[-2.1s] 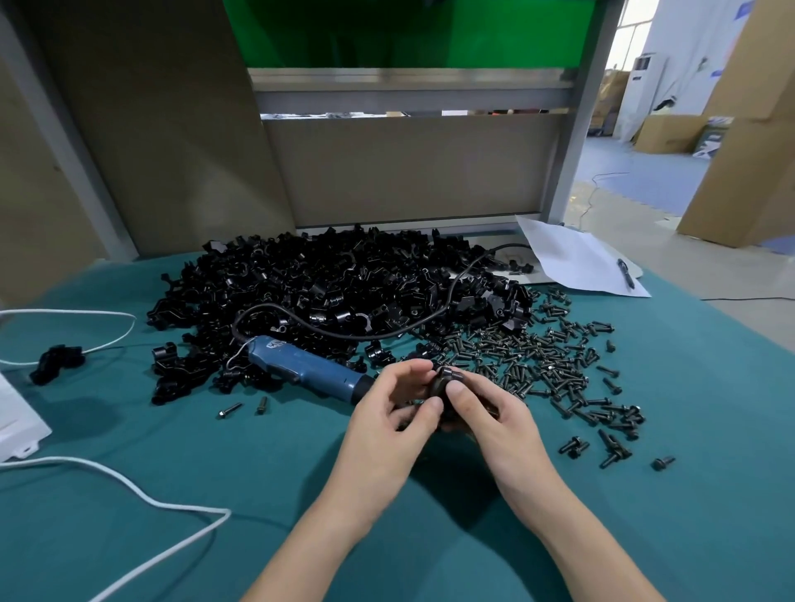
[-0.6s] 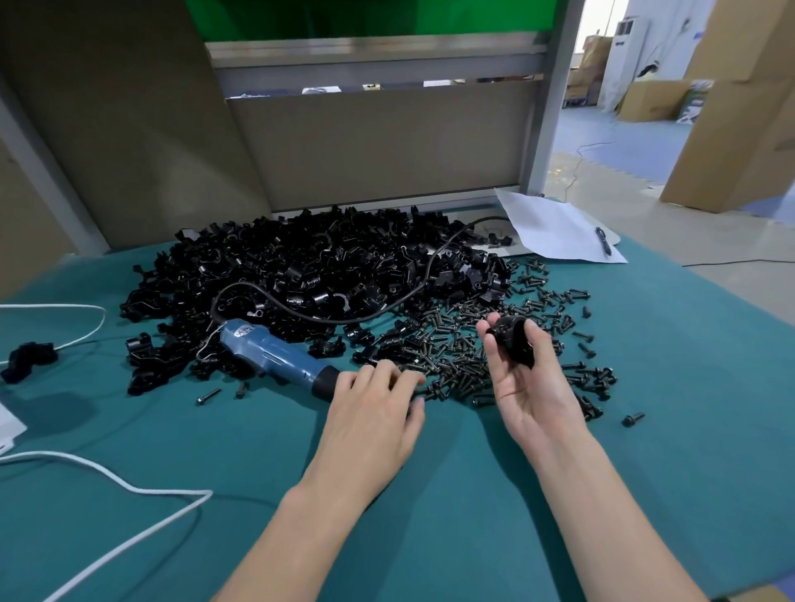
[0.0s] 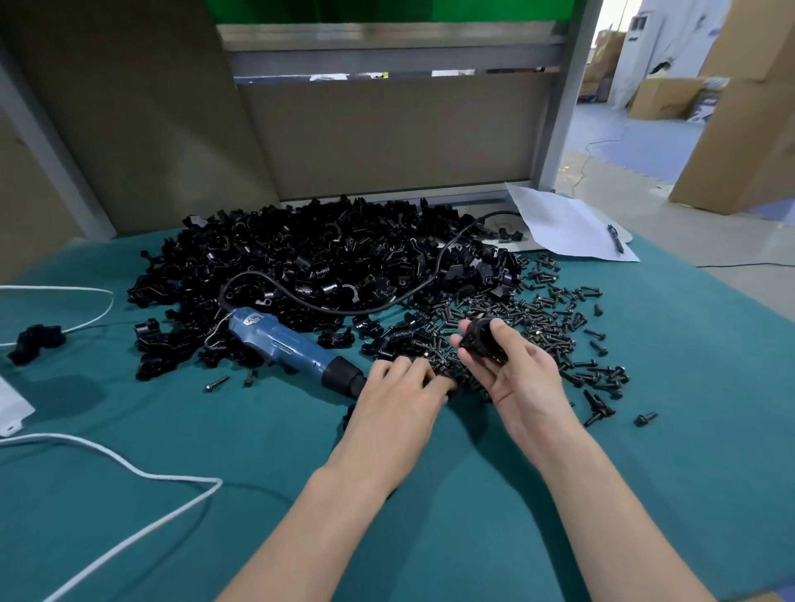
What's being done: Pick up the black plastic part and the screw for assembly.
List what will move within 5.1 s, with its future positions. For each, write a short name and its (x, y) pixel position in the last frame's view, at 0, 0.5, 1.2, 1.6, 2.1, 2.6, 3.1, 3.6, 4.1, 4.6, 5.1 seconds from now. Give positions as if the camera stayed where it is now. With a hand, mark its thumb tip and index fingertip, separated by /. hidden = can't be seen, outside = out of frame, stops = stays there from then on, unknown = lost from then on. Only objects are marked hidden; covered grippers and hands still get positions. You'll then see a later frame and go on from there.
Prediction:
black plastic clamp: (484, 340) (439, 366) (434, 373) (434, 376) (435, 374) (437, 373) (436, 372) (438, 373) (444, 364) (586, 331) (567, 329)
dark metal screw: (445, 390) (403, 352) (410, 356) (414, 357) hidden hidden hidden hidden (418, 348) hidden hidden
left hand: (439, 397)/(444, 386) (391, 338)/(408, 331) (404, 338)/(417, 351) (411, 342)/(414, 368) (407, 339)/(412, 369) (408, 344)/(413, 364) (405, 347)/(411, 367) (410, 358)/(411, 373) (414, 354)/(416, 348) (472, 323)/(477, 314) (462, 322)/(478, 323)
right hand: (491, 322)/(469, 326) (436, 348)/(420, 342) (427, 359)/(409, 343) (419, 364)/(406, 347) (421, 364)/(410, 348) (420, 365)/(410, 349) (419, 369)/(409, 347) (419, 369)/(409, 351) (430, 358)/(424, 340) (609, 312)/(581, 302) (580, 312)/(558, 304)

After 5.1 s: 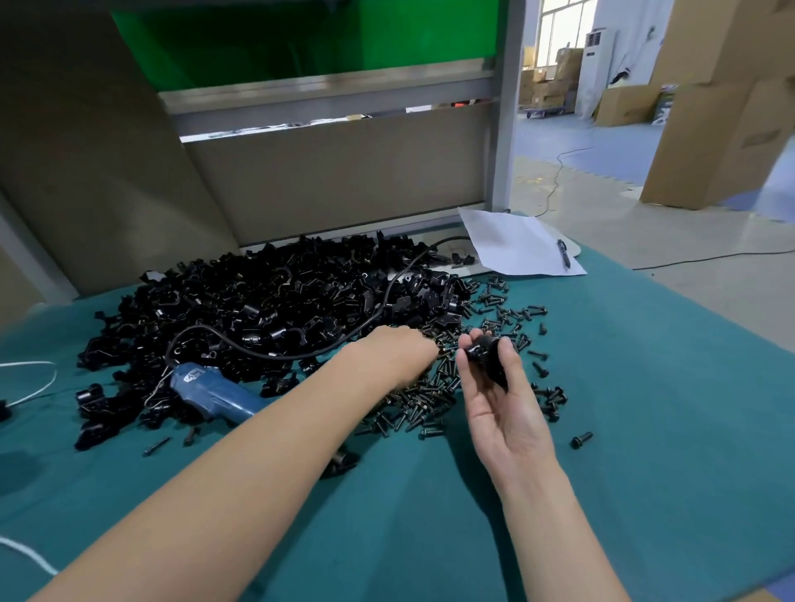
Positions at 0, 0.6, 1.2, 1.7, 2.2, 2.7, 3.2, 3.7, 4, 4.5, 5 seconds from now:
black plastic clamp: (488, 359) (450, 366) (392, 393) (388, 396) (387, 397) (389, 398) (391, 399) (390, 400) (385, 404) (388, 407) (395, 407)
dark metal screw: hidden (388, 365) (373, 393) (370, 406) (371, 406) (370, 408) (368, 409) (365, 409) (364, 410) (369, 415) hidden
left hand: (405, 355)/(423, 354) (394, 354)/(397, 359) (372, 398)/(377, 386) (378, 406)/(375, 402) (370, 407)/(375, 403) (371, 411)/(379, 402) (367, 402)/(371, 416) (364, 402)/(367, 422) (365, 407)/(363, 433) (370, 416)/(373, 420) (328, 385)/(333, 384)
right hand: (499, 341)/(477, 335) (456, 349)/(434, 347) (394, 378)/(376, 375) (384, 383)/(368, 378) (389, 379)/(372, 373) (386, 384)/(371, 377) (387, 387)/(374, 377) (385, 391)/(375, 375) (375, 395)/(367, 375) (378, 397)/(367, 382) (383, 393)/(375, 383)

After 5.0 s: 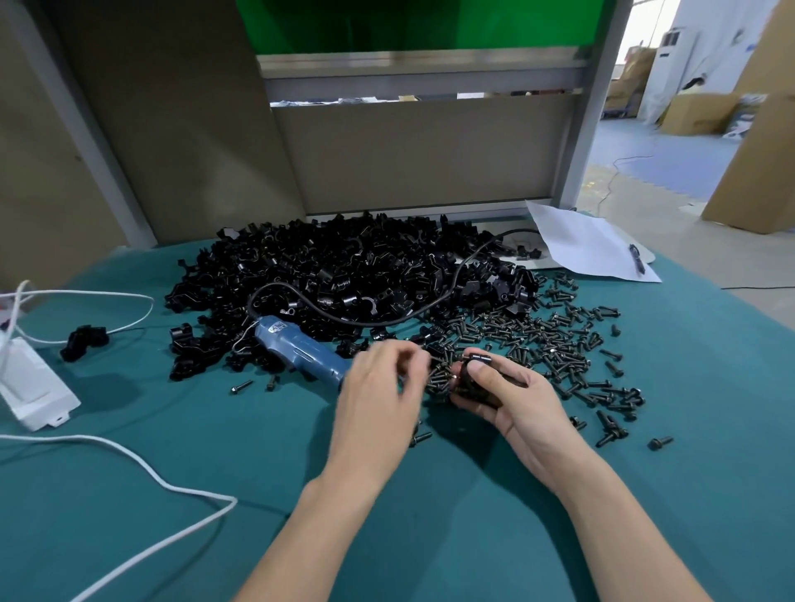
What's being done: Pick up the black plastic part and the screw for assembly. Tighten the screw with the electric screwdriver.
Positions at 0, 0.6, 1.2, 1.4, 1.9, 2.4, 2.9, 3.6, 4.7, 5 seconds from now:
black plastic clamp: (479, 381) (479, 376) (494, 365) (489, 365) (490, 366) (489, 366) (489, 365) (489, 366) (489, 365) (484, 371)
blue electric screwdriver: (323, 362) (323, 362) (355, 344) (353, 345) (350, 348) (352, 349) (353, 348) (354, 348) (337, 346) (338, 346)
left hand: (422, 350)/(422, 351) (334, 342)/(299, 359) (348, 304)/(346, 315) (345, 309)/(341, 319) (341, 312)/(338, 323) (345, 314)/(341, 324) (346, 313)/(343, 324) (349, 313)/(345, 322) (321, 312)/(323, 322) (323, 313)/(324, 321)
right hand: (471, 367)/(458, 356) (476, 360)/(465, 352) (491, 350)/(482, 341) (489, 349)/(480, 339) (483, 354)/(475, 341) (479, 356)/(474, 338) (483, 355)/(476, 340) (482, 357)/(475, 341) (474, 358)/(472, 338) (457, 366)/(458, 345)

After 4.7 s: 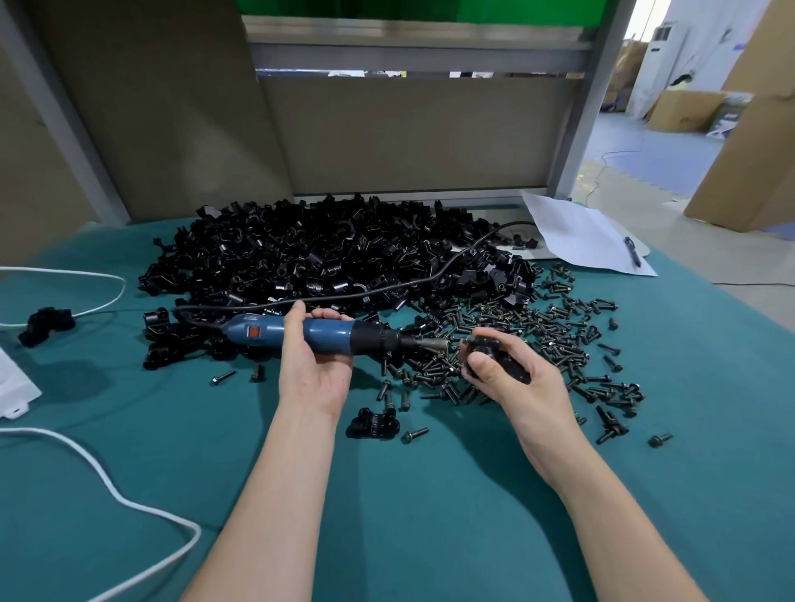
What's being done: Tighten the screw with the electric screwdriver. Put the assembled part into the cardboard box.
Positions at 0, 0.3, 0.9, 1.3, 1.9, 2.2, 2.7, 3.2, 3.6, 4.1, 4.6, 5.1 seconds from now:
black plastic clamp: (492, 359) (486, 366) (487, 367) (487, 368) (486, 368) (487, 367) (485, 369) (495, 360) (506, 370) (511, 395) (696, 481) outside
blue electric screwdriver: (328, 335) (329, 335) (334, 336) (334, 337) (335, 336) (337, 336) (336, 338) (329, 332) (337, 339) (328, 367) stops
left hand: (311, 299)/(313, 310) (314, 300)/(314, 309) (323, 300)/(321, 308) (324, 301)/(320, 308) (326, 301)/(321, 307) (327, 302)/(322, 308) (329, 306)/(322, 312) (288, 306)/(310, 306) (322, 343)/(297, 338) (413, 363)/(405, 333) (701, 471)/(683, 458) outside
right hand: (478, 353)/(473, 330) (459, 359)/(458, 337) (459, 361)/(459, 338) (461, 361)/(458, 338) (461, 361)/(456, 339) (462, 359)/(457, 339) (453, 371)/(455, 347) (481, 349)/(475, 331) (539, 332)/(496, 340) (544, 353)/(501, 356) (704, 429)/(671, 434) outside

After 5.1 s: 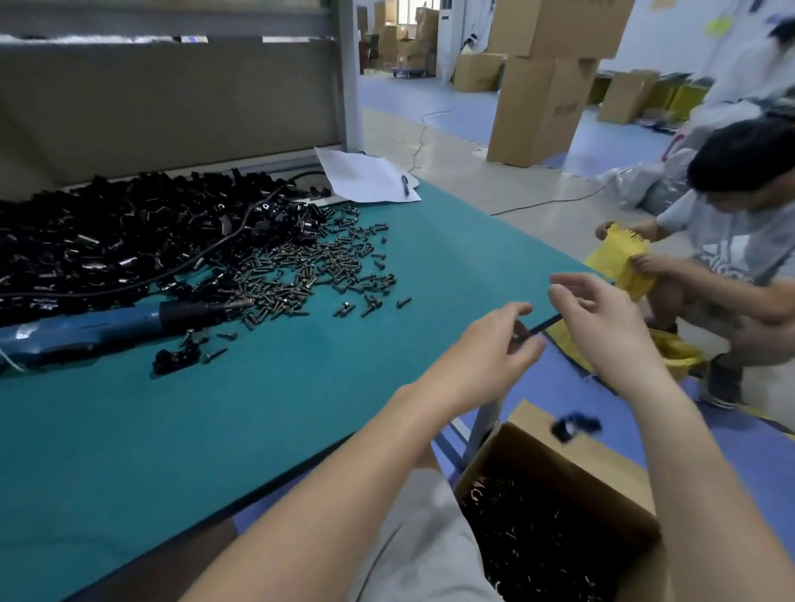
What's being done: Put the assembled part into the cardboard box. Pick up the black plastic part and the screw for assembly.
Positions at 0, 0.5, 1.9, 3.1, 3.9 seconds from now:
black plastic clamp: hidden hidden (115, 251) (257, 237) (281, 247)
left hand: (542, 335)/(529, 303) (169, 329)/(166, 307) (127, 254)/(128, 246) (221, 239)/(228, 213) (186, 280)/(197, 281)
right hand: (554, 283)/(546, 275) (266, 291)/(264, 273) (268, 269)/(268, 264) (265, 231)/(257, 235) (281, 243)/(286, 235)

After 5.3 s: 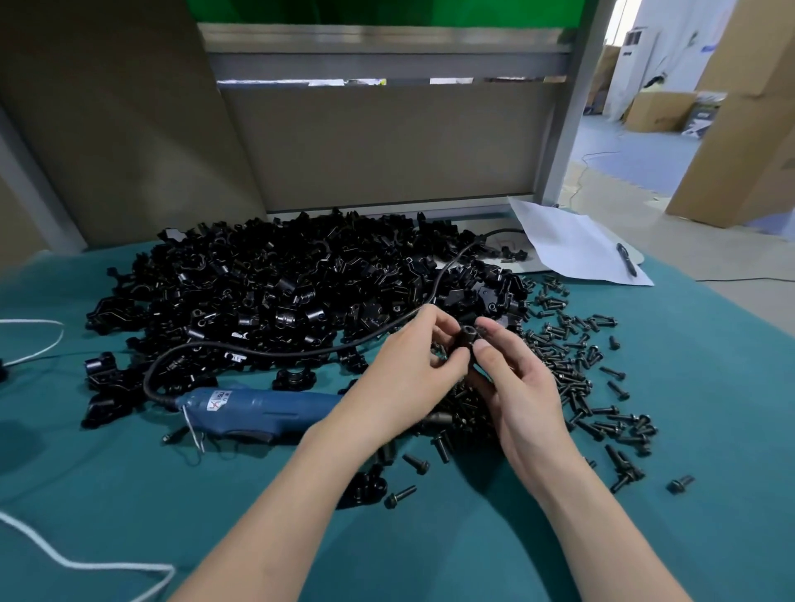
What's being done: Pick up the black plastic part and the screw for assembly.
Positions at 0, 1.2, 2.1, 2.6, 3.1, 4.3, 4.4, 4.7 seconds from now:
black plastic clamp: (475, 348) (478, 348) (492, 351) (521, 347) (525, 347) (485, 352) stops
small black clamp piece: (465, 338) (471, 336) (485, 342) (513, 336) (517, 335) hidden hidden hidden
left hand: (468, 346)/(463, 333) (468, 345)/(469, 307) (438, 336)/(443, 318) (423, 366)/(431, 352) (432, 363)/(432, 360) (467, 325)/(471, 315) (471, 323)/(473, 324) (471, 311)/(466, 347)
right hand: (475, 343)/(474, 319) (483, 341)/(475, 319) (499, 337)/(498, 311) (530, 332)/(531, 324) (532, 332)/(536, 322) (483, 342)/(493, 317) stops

